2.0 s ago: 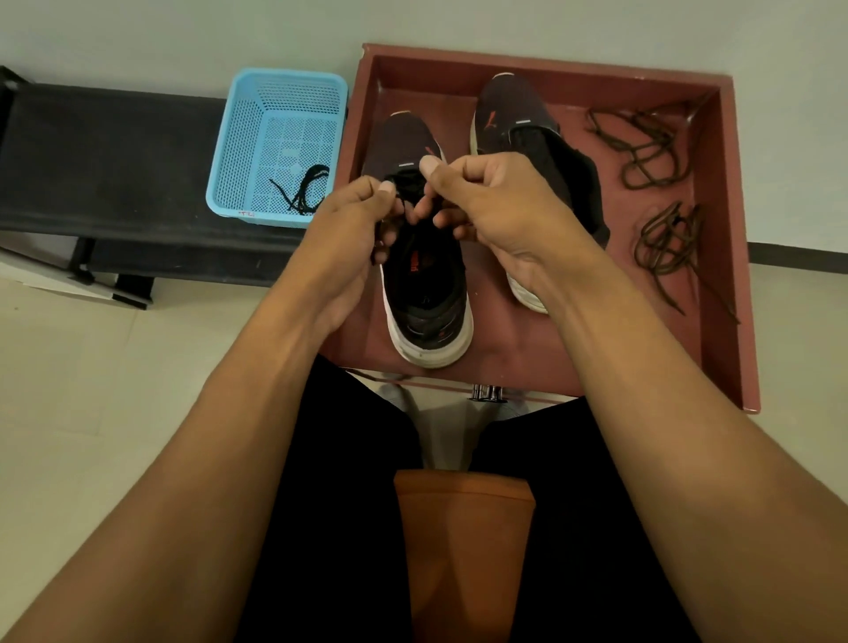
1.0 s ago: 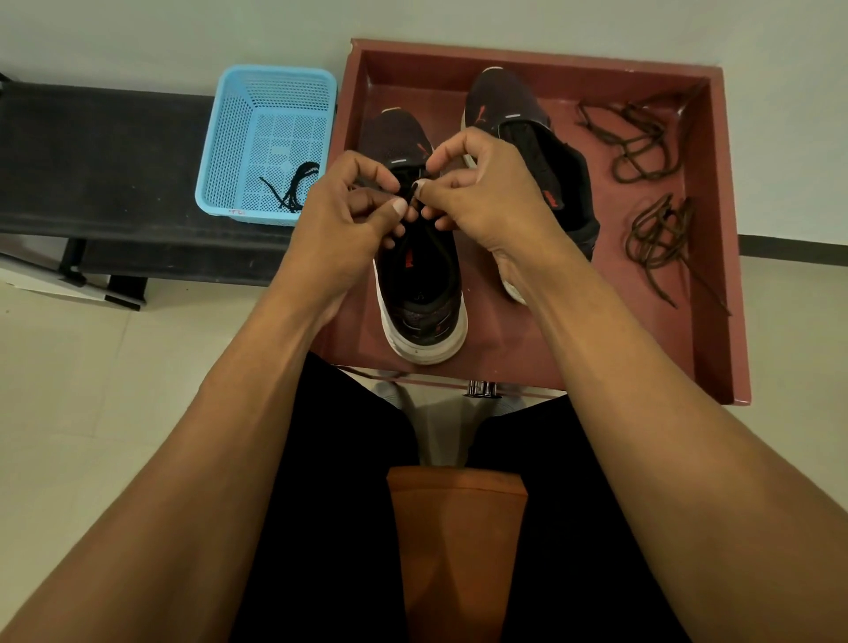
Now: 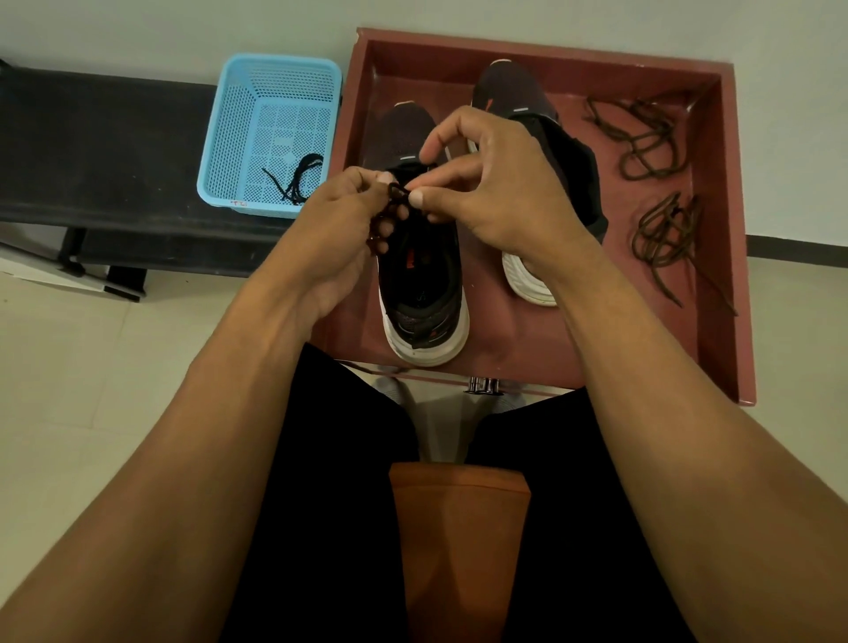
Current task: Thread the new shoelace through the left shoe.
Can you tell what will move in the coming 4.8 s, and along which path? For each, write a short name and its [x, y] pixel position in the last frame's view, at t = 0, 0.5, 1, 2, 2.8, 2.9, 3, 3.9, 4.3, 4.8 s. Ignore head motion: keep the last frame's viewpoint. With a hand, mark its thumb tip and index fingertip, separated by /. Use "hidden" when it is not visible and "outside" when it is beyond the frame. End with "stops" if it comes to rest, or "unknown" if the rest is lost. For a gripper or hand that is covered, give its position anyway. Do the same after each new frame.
black sneaker with white sole: [416, 239] [416, 239] [416, 239] [416, 239] [416, 239] [416, 239] [416, 239] [416, 221] [405, 185] [402, 165]
black shoelace: [399, 195] [405, 196] [409, 191] [405, 185] [411, 180] [411, 180] [412, 178] [410, 174] [406, 142] [401, 120]
left hand: [394, 183]/[397, 193] [412, 212]/[410, 192] [414, 197]/[411, 183] [407, 191]/[416, 193] [384, 179]/[385, 199] [382, 176]/[384, 198] [387, 176]/[389, 196] [418, 245]/[399, 220] [385, 195]/[381, 173] [373, 168]/[392, 154]
right hand: [419, 200]/[432, 165] [421, 201]/[424, 184] [414, 194]/[429, 190] [413, 189]/[425, 183] [448, 204]/[452, 209] [449, 205]/[453, 211] [449, 206]/[455, 210] [457, 244]/[456, 209] [428, 207]/[436, 180] [416, 179]/[430, 150]

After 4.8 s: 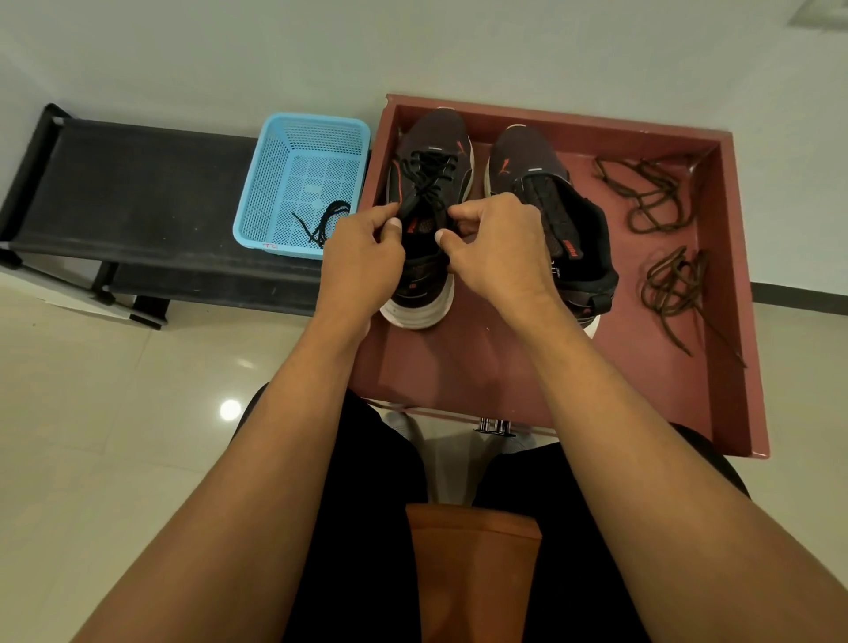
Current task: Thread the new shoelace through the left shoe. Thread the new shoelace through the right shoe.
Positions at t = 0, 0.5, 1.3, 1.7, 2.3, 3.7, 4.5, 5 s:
black shoelace: [323, 223] [323, 223] [331, 212] [326, 202] [377, 155] [638, 175] [827, 175] [653, 304]
left hand: [400, 222]/[417, 208] [300, 172]/[298, 144] [299, 199]/[296, 196] [299, 194]/[296, 190] [375, 125]/[367, 123] [661, 147]/[643, 139] [841, 130]/[819, 116] [665, 279]/[653, 271]
right hand: [438, 230]/[451, 205] [387, 189]/[392, 149] [331, 184]/[325, 176] [327, 186]/[322, 181] [398, 124]/[392, 112] [672, 154]/[685, 141] outside [677, 303]/[675, 290]

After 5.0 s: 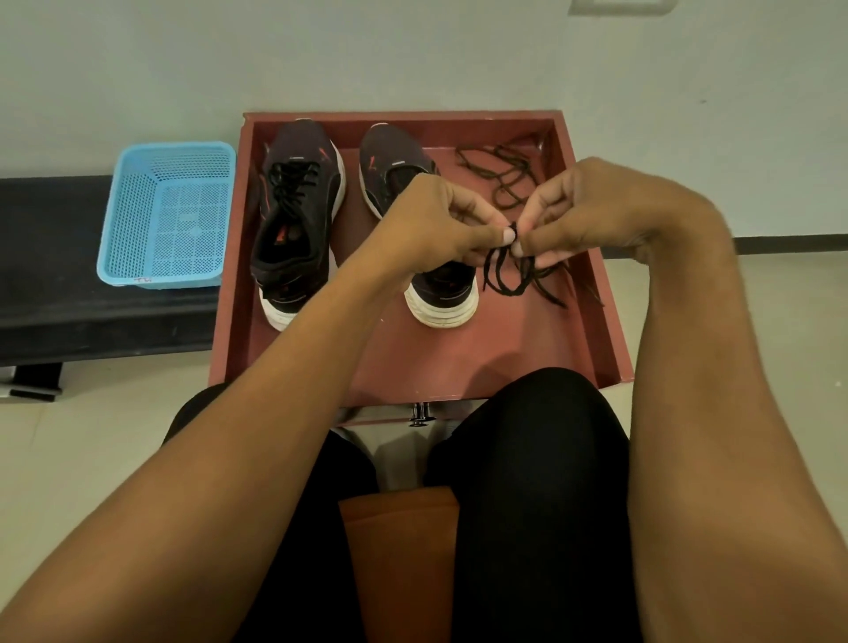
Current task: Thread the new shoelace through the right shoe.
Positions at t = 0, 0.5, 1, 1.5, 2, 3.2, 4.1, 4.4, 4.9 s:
black sneaker with white sole: [421, 228] [421, 228] [421, 228] [421, 228] [421, 228] [421, 228] [412, 253] [408, 279] [406, 292]
black shoelace: [509, 265] [496, 263] [484, 227] [492, 260] [490, 248] [494, 264] [488, 293] [485, 313] [487, 307]
left hand: [505, 239]/[497, 235] [462, 237]/[467, 227] [394, 187]/[389, 186] [415, 181]/[412, 177] [396, 174]/[388, 171] [411, 168]/[393, 158] [389, 246]/[379, 205] [382, 275]/[366, 230] [398, 260]/[377, 223]
right hand: [522, 259]/[519, 248] [515, 246]/[516, 238] [520, 170]/[525, 162] [438, 181]/[439, 148] [481, 185]/[484, 166] [474, 166]/[476, 161] [447, 218]/[445, 221] [441, 244]/[438, 247] [461, 234]/[457, 230]

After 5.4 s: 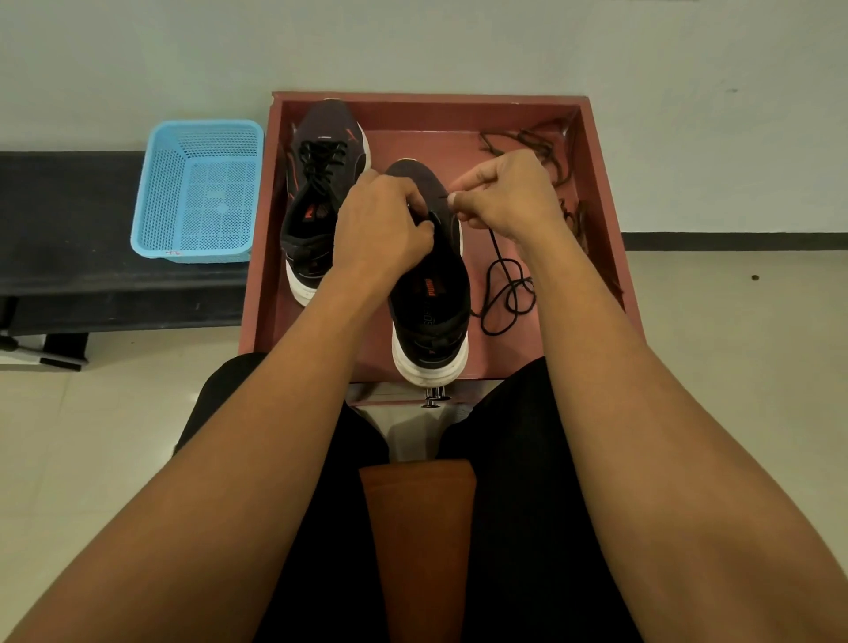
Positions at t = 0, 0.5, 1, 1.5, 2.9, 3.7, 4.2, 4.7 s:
black shoelace: [505, 289] [506, 289] [504, 287] [504, 285] [497, 275] [491, 276] [482, 289] [517, 269]
left hand: [428, 220]/[422, 207] [427, 227]/[426, 209] [428, 215]/[422, 208] [432, 214]/[425, 205] [391, 179]/[387, 174] [413, 225]/[381, 213] [398, 221]/[385, 218] [393, 219]/[387, 211]
right hand: [454, 200]/[452, 197] [453, 210]/[451, 209] [446, 206]/[440, 204] [443, 208]/[444, 208] [421, 202]/[418, 192] [412, 199]/[411, 196] [408, 213]/[411, 211] [406, 214]/[408, 211]

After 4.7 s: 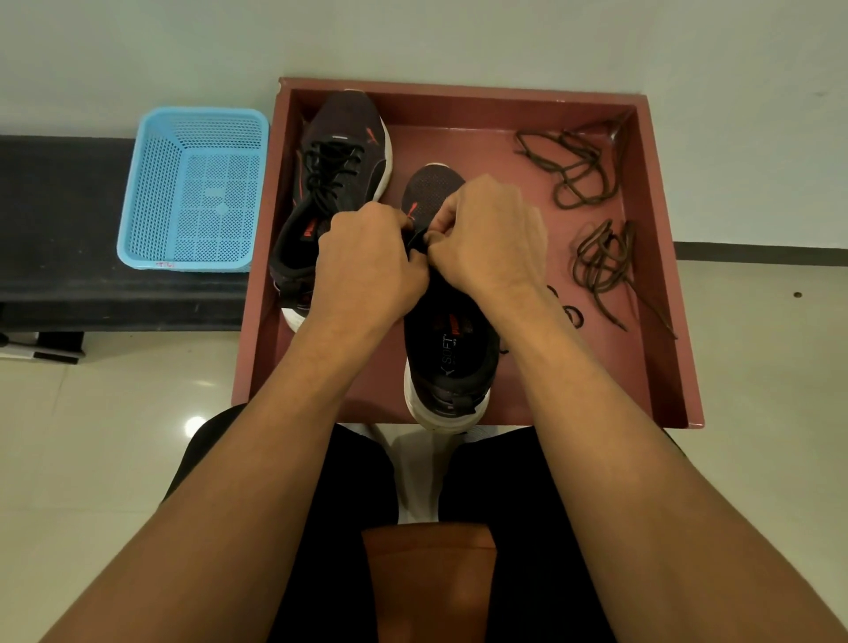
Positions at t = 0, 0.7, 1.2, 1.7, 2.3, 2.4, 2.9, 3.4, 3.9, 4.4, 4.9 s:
black shoelace: [556, 309] [574, 313] [576, 314] [518, 330] [530, 314] [531, 312] [545, 311] [538, 304] [517, 293] stops
left hand: [415, 244]/[408, 231] [420, 246]/[424, 232] [430, 238]/[427, 224] [422, 215]/[425, 219] [385, 193]/[386, 185] [406, 202]/[414, 179] [401, 216]/[413, 218] [422, 218]/[436, 212] [396, 256]/[398, 238] [411, 226]/[414, 223] [413, 232]/[411, 220]
right hand: [430, 237]/[433, 234] [430, 228]/[433, 226] [437, 239]/[443, 208] [453, 237]/[452, 209] [451, 240]/[471, 219] [449, 241]/[469, 218] [477, 256]/[499, 245] [479, 248]/[494, 249] [484, 247]/[497, 251] stops

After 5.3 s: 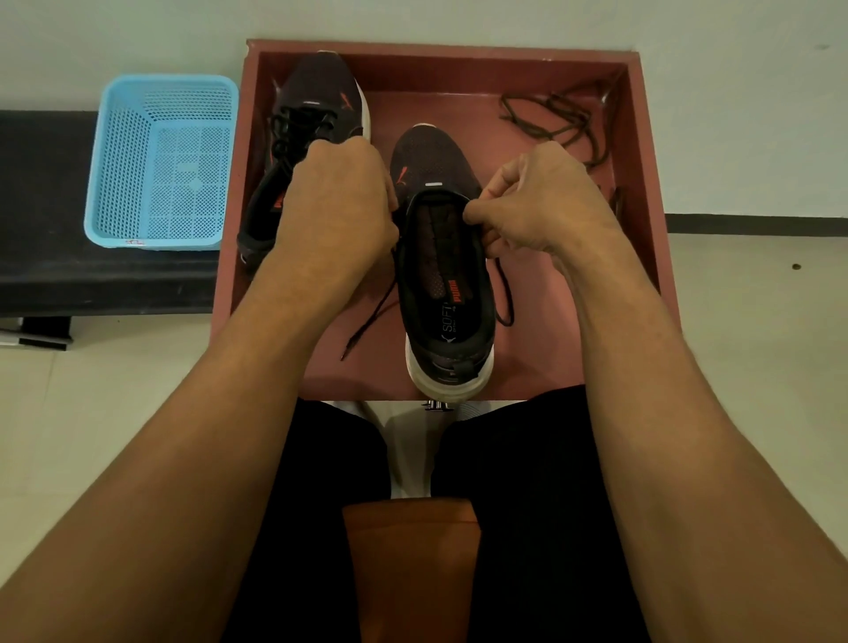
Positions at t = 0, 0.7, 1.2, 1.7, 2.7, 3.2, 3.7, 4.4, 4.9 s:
black shoelace: [395, 272] [393, 282] [395, 283] [501, 219] [520, 304] [507, 279] stops
left hand: [380, 210]/[380, 196] [404, 186]/[407, 180] [388, 206]/[406, 186] [398, 198]/[399, 187] [391, 202]/[396, 203] [407, 191]/[401, 209] [399, 199]/[407, 185] [392, 187]/[386, 190] [400, 188]/[401, 192]
right hand: [467, 212]/[479, 215] [467, 210]/[481, 211] [467, 208]/[480, 211] [510, 197]/[513, 201] [515, 309]/[519, 332] [521, 292]/[512, 325] [527, 267]/[532, 279] [442, 199]/[464, 178] [464, 194]/[485, 200]

